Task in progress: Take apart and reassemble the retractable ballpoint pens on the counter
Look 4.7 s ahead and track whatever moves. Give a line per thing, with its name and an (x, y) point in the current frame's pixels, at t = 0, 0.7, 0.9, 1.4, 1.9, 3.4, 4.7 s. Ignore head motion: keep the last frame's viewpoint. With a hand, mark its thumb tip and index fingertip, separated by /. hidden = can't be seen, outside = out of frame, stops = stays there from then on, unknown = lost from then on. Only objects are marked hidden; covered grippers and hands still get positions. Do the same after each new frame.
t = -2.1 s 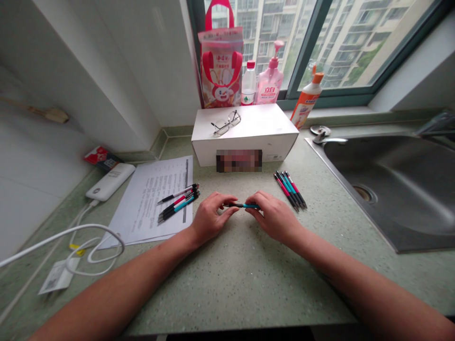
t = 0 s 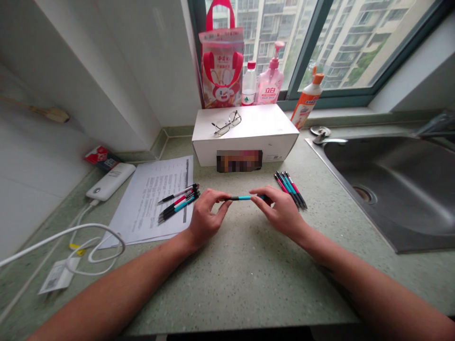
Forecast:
teal ballpoint pen: (243, 198) (248, 193) (247, 193) (252, 195) (299, 171) hidden (298, 186)
white pen barrel: (180, 198) (180, 198) (180, 198) (180, 198) (180, 198) (193, 190) (242, 202)
left hand: (229, 201)/(230, 199) (234, 207)/(233, 205) (233, 206)/(232, 204) (236, 209)/(235, 206) (236, 209)/(238, 202) (187, 201)/(187, 199) (229, 205)/(232, 203)
right hand: (251, 197)/(250, 195) (258, 189)/(260, 170) (255, 193)/(257, 171) (257, 191)/(257, 171) (295, 172)/(296, 163) (274, 182)/(274, 174) (251, 200)/(250, 204)

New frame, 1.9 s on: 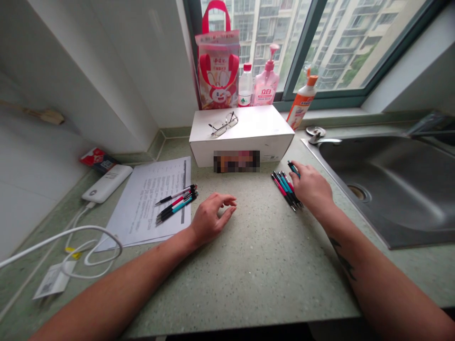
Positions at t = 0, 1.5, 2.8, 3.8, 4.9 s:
teal ballpoint pen: (294, 170) hidden (294, 185) stops
white pen barrel: (177, 199) (190, 191) (239, 202) (239, 205) (239, 208)
left hand: (233, 209)/(236, 202) (184, 202)/(184, 200) (227, 205)/(229, 204) (229, 208)/(231, 206) (230, 209)/(233, 208)
right hand: (291, 172)/(292, 163) (271, 181)/(270, 174) (248, 200)/(247, 204) (244, 204)/(244, 210) (242, 210)/(239, 209)

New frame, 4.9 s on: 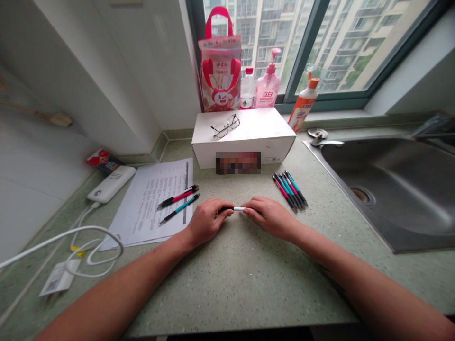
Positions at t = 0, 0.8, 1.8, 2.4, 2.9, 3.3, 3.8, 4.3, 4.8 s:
white pen barrel: (240, 209) (242, 210) (261, 189) (250, 203) (243, 203) (238, 211) stops
black pen grip section: (227, 208) (229, 211) (215, 200) (221, 205) (217, 202) (216, 201) (223, 203) (218, 202) (218, 207)
thin pen ink refill: hidden hidden (231, 191) (237, 202) (234, 196) (233, 194) (240, 199) stops
left hand: (231, 211)/(234, 209) (233, 213)/(236, 211) (223, 200)/(224, 197) (226, 206)/(228, 205) (223, 202)/(225, 201) (223, 200)/(225, 200) (227, 205)/(229, 200) (218, 201)/(226, 201) (229, 205)/(230, 204)
right hand: (244, 211)/(241, 210) (243, 212)/(243, 209) (258, 190)/(255, 189) (249, 209)/(245, 210) (246, 203)/(241, 203) (244, 205)/(241, 203) (252, 197)/(248, 199) stops

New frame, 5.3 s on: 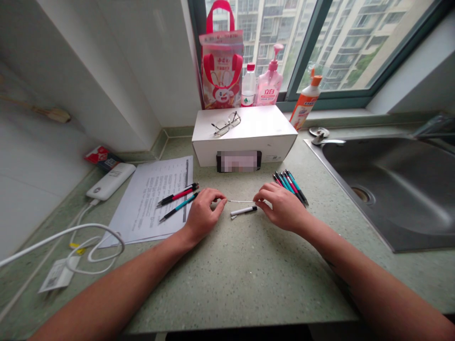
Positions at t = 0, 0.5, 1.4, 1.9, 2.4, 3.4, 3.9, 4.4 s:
black pen grip section: (215, 202) (222, 206) (235, 215) (234, 214) (240, 206) (240, 207) (242, 206) (237, 217)
thin pen ink refill: (240, 201) (241, 221) stops
left hand: (225, 200)/(225, 201) (233, 208)/(232, 209) (232, 212)/(240, 208) (238, 218)/(241, 209) (234, 209)/(234, 206) stops
right hand: (259, 200)/(257, 204) (258, 217)/(255, 219) (243, 214)/(244, 210) (242, 215)/(246, 218) (247, 203)/(252, 214) (246, 204)/(251, 214) (243, 211)/(244, 203) (244, 208)/(243, 212)

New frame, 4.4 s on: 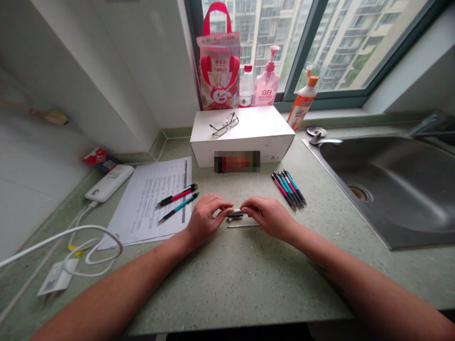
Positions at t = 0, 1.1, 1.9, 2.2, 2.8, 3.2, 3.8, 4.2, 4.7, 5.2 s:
black pen grip section: (235, 217) (228, 221) (238, 205) stops
left hand: (233, 210)/(233, 207) (227, 206)/(231, 207) (227, 202)/(229, 202) (227, 202)/(229, 203) (229, 207)/(230, 205) stops
right hand: (242, 209)/(242, 212) (237, 222)/(236, 219) (246, 207)/(248, 207) (247, 207)/(248, 208) (243, 206)/(242, 206) stops

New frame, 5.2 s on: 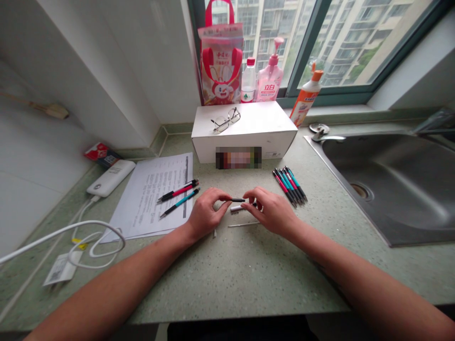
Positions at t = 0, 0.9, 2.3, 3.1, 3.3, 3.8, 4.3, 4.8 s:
white pen barrel: (238, 208) (238, 208) (241, 206) (245, 200) (240, 198) (239, 198) (242, 198) (251, 194)
thin pen ink refill: (244, 224) (245, 213) (241, 213) (241, 213) (241, 213) (241, 213) (241, 213) (248, 219)
small white pen click piece: (215, 234) (215, 234) (215, 234) (226, 205) (228, 198) (227, 198) hidden hidden
left hand: (230, 201)/(231, 200) (235, 213)/(234, 213) (219, 231)/(222, 224) (230, 207)/(230, 208) (228, 199)/(229, 199) (228, 198)/(226, 197) (233, 205)/(227, 192) (237, 214)/(235, 214)
right hand: (243, 205)/(245, 200) (259, 210)/(260, 212) (247, 204)/(247, 201) (249, 201)/(246, 196) (248, 201)/(243, 198) (247, 202)/(243, 199) (247, 203)/(244, 201) (250, 197)/(248, 195)

